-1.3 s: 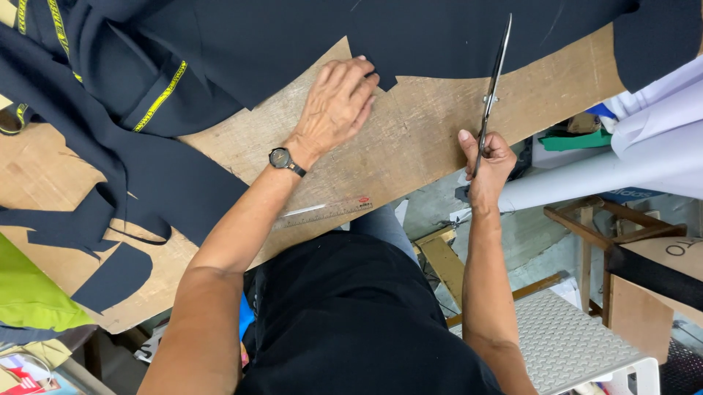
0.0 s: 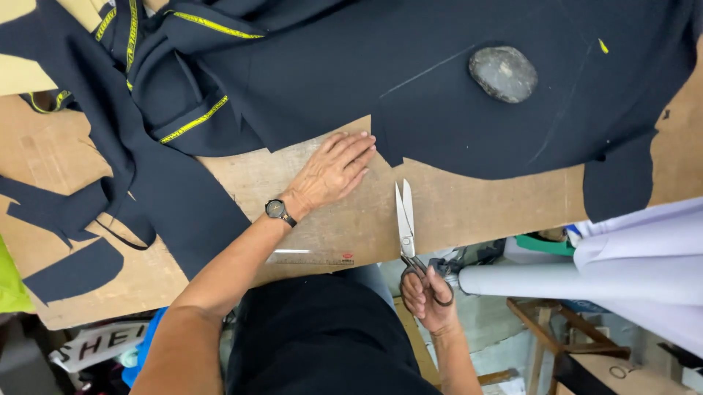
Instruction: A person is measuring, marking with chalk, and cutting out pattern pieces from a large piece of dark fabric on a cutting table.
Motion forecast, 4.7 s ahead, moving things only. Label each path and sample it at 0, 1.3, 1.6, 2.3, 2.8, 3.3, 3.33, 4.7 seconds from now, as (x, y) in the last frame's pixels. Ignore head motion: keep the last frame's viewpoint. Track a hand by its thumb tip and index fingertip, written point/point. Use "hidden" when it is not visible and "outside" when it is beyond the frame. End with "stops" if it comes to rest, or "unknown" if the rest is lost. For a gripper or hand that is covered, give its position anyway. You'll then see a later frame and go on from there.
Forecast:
large metal tailor's scissors: (408, 242) (407, 211) (406, 208) (402, 199) (400, 190) (396, 183) (396, 183) (393, 165)
right hand: (429, 266)/(420, 292) (399, 243)/(423, 259) (399, 239)/(423, 256) (396, 229)/(418, 247) (394, 220)/(414, 240) (387, 214)/(410, 231) (388, 212)/(409, 231) (384, 192)/(405, 211)

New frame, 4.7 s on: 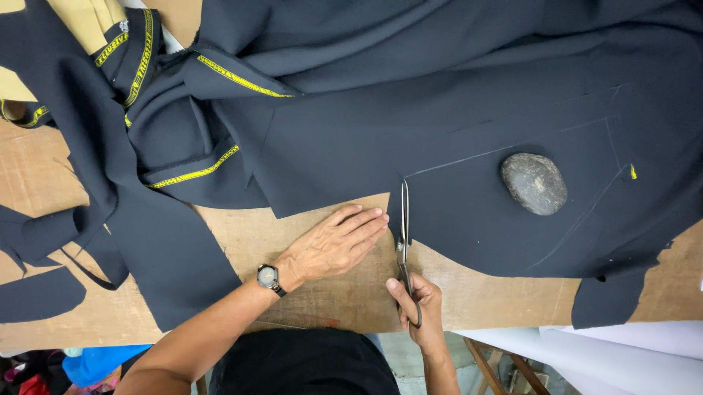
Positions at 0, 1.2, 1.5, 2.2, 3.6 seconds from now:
large metal tailor's scissors: (403, 251) (431, 233) (437, 228) (438, 219) (428, 213)
left hand: (373, 242)/(385, 227) (390, 231)/(399, 209) stops
right hand: (389, 280)/(406, 306) (442, 265)/(461, 284) (447, 259)/(471, 275) (442, 258)/(480, 261) (432, 251)/(466, 261)

